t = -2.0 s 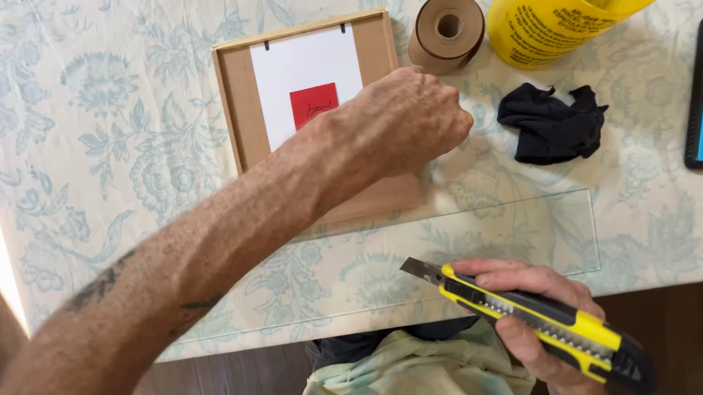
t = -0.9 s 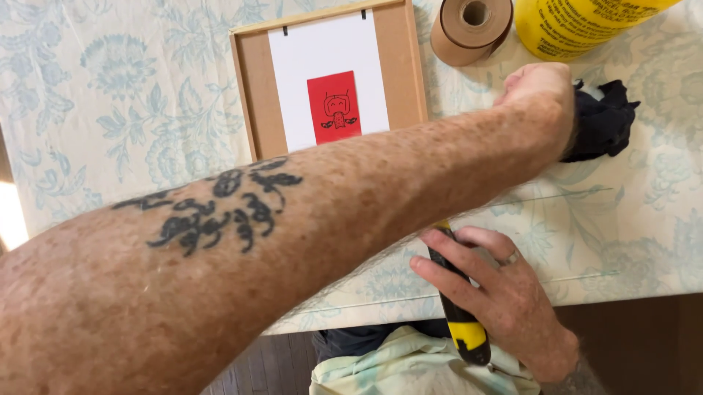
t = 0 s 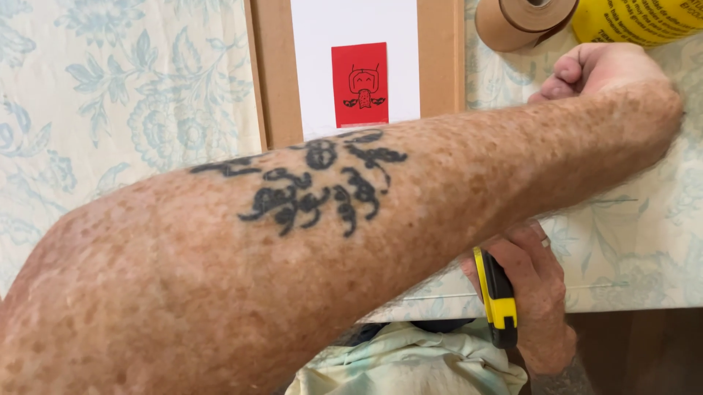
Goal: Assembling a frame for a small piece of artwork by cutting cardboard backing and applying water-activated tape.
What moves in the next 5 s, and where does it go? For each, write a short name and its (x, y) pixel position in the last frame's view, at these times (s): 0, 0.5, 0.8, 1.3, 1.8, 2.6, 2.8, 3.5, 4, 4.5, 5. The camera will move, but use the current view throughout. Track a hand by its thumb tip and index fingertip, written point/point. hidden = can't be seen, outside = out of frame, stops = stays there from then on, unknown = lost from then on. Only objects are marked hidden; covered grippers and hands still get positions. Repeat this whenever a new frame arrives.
yellow and black utility knife: (493, 281) (483, 274) (482, 273) (481, 283) (483, 294) (483, 284) (482, 279) (480, 276) (478, 277) (478, 286) (477, 296)
left hand: (545, 171)/(538, 140) (550, 164)/(538, 135) (557, 149)/(538, 136) (550, 158)/(536, 142) (551, 158)/(536, 144) (556, 160)/(545, 145) (555, 156)/(544, 146) (555, 160)/(548, 146) (555, 160)/(548, 147) (555, 160)/(558, 145) (556, 152)/(560, 144)
right hand: (466, 253)/(485, 247) (468, 246)/(478, 255) (458, 243)/(471, 242) (447, 254)/(467, 242) (446, 265)/(466, 247) (449, 255)/(469, 240) (449, 254)/(473, 239) (451, 249)/(470, 237) (450, 250)/(468, 243) (446, 260)/(465, 243) (445, 272)/(463, 254)

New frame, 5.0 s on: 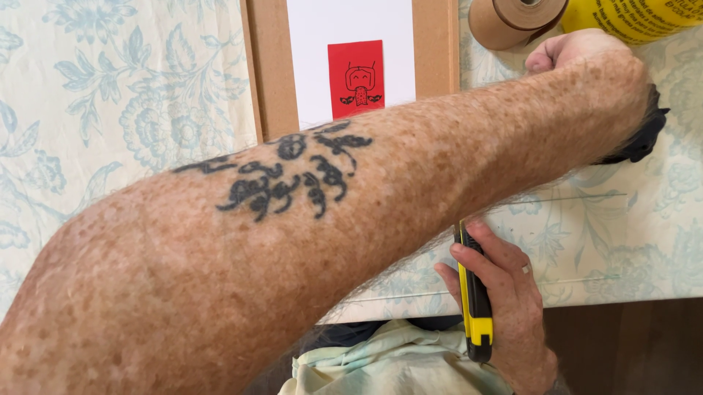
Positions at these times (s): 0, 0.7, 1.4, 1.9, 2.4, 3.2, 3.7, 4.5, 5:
yellow and black utility knife: (473, 287) (474, 299) (473, 303) (476, 304) (573, 266) outside stops
left hand: (546, 148)/(550, 140) (546, 149)/(550, 142) (548, 150)/(553, 141) (548, 147)/(553, 136) (525, 94)/(512, 108) (293, 221)/(278, 218) (289, 216)/(282, 221) (295, 210)/(289, 219) (294, 209)/(284, 220)
right hand: (441, 267)/(459, 248) (443, 283)/(459, 256) (439, 286)/(459, 257) (447, 296)/(457, 260) unknown

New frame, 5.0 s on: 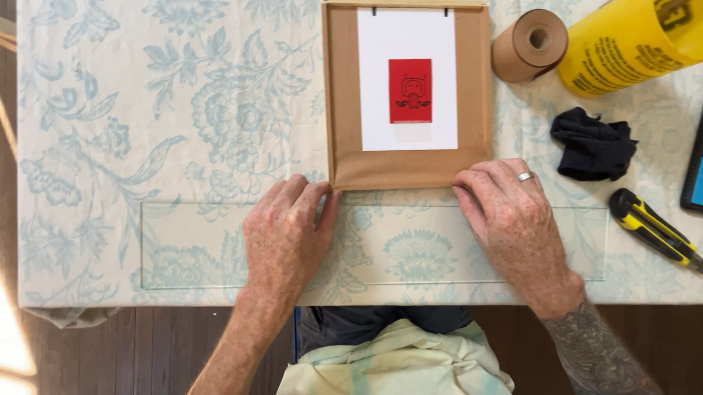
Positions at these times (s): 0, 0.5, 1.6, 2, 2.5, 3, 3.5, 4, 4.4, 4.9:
black cloth: (594, 146) (594, 146) (594, 146) (594, 146) (594, 146) (594, 146) (594, 146) (582, 142) (458, 153) (417, 148)
left hand: (333, 188)/(324, 196) (330, 189)/(319, 204) (327, 193)/(335, 185) (324, 187)/(333, 176) (323, 195)/(333, 188) (329, 191)/(328, 192) (332, 196)/(330, 185) (337, 204)/(337, 189) (392, 239)/(364, 192) (400, 239)/(362, 191)
right hand: (457, 188)/(459, 181) (356, 195)/(352, 184) (463, 196)/(469, 182) (375, 197)/(378, 185) (422, 198)/(424, 188) (473, 187)/(477, 185) (378, 203)/(375, 185) (569, 149)/(587, 112) (471, 162)/(446, 144) (415, 176)/(385, 172)

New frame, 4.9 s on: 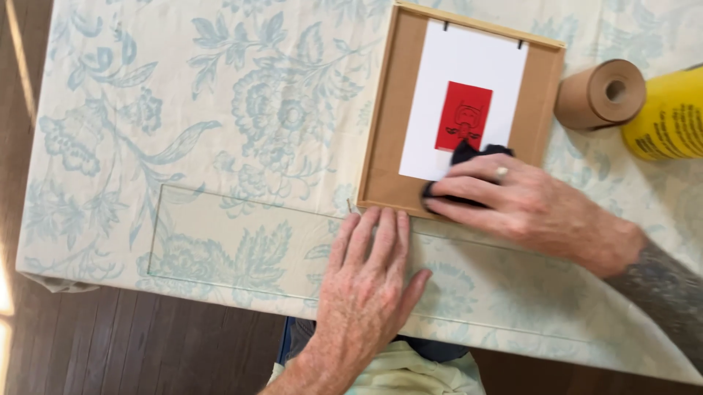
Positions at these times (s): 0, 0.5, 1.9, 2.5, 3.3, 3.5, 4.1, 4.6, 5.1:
black cloth: (467, 176) (415, 132) (385, 175) (383, 161) (407, 152) (400, 161) (401, 155) (462, 160) (527, 171)
left hand: (431, 268)/(404, 213) (435, 275)/(404, 212) (436, 278)/(401, 210) (442, 283)/(402, 210) (447, 287)/(403, 213) (447, 286)/(404, 214) (448, 286)/(405, 216) (441, 280)/(407, 216) (442, 279)/(406, 216)
right hand: (462, 207)/(432, 197) (408, 163)/(382, 157) (382, 193)/(364, 186) (386, 189)/(364, 191) (409, 164)/(391, 160) (393, 204)/(372, 194) (389, 188)/(376, 182) (465, 208)/(441, 213) (536, 215)/(519, 224)

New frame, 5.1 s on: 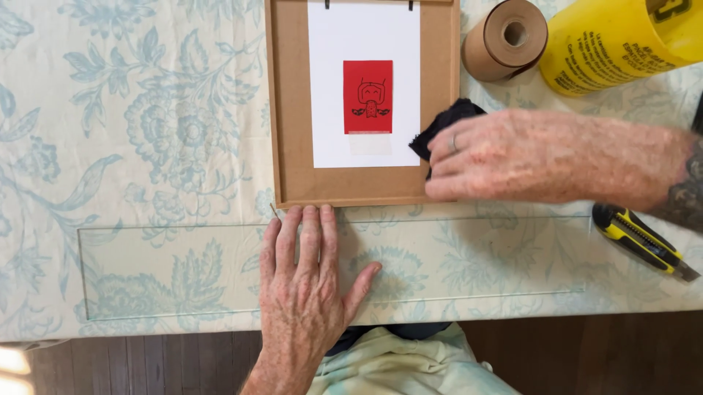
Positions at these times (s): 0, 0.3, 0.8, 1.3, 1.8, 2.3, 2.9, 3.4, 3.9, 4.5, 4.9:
black cloth: (448, 132) (444, 118) (456, 112) (450, 132) (457, 173) (463, 158) (458, 172) (491, 91) (444, 192) (300, 207) (325, 202)
left hand: (378, 262)/(327, 207) (379, 263)/(327, 208) (376, 263)/(325, 209) (373, 261)/(325, 210) (373, 260)/(324, 208) (372, 259)/(324, 209) (371, 258)/(323, 209) (371, 261)/(321, 209) (325, 256)/(278, 209) (254, 235)/(260, 211) (257, 241)/(264, 211)
right hand: (463, 175)/(447, 188) (474, 171)/(442, 181) (472, 147)/(447, 139) (484, 169)/(452, 163) (454, 171)/(430, 174) (459, 179)/(427, 173) (461, 187)/(432, 177) (463, 149)/(431, 138) (451, 211)/(432, 211) (291, 209)/(282, 216) (332, 209)/(311, 211)

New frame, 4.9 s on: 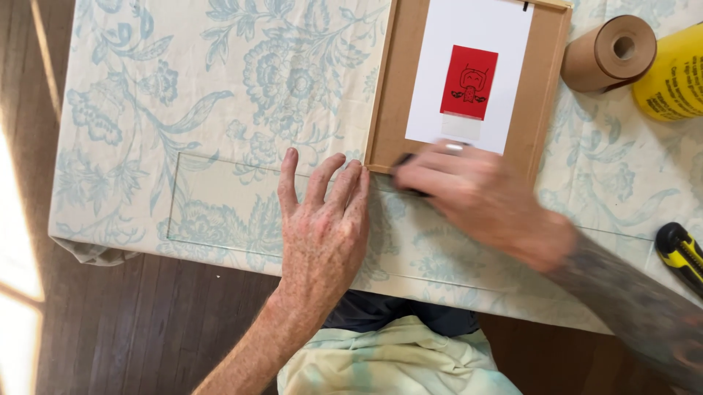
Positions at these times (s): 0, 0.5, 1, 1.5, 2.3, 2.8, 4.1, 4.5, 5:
black cloth: (415, 173) (481, 179) (371, 158) (387, 122) (401, 148) (401, 136) (452, 119) (538, 127) (553, 126)
left hand: (350, 195)/(362, 169) (369, 203)/(363, 180) (401, 209)/(394, 177) (402, 215)/(390, 183) (411, 214)/(388, 174) (406, 213)/(387, 174) (406, 212)/(388, 175) (437, 218)/(419, 183) (488, 234)/(492, 185)
right hand: (419, 182)/(402, 179) (473, 191)/(455, 174) (365, 161)/(360, 157) (370, 141)/(364, 137) (376, 153)/(380, 143) (381, 137)/(387, 134) (428, 155)/(422, 157) (514, 188)/(516, 187) (517, 181)/(512, 185)

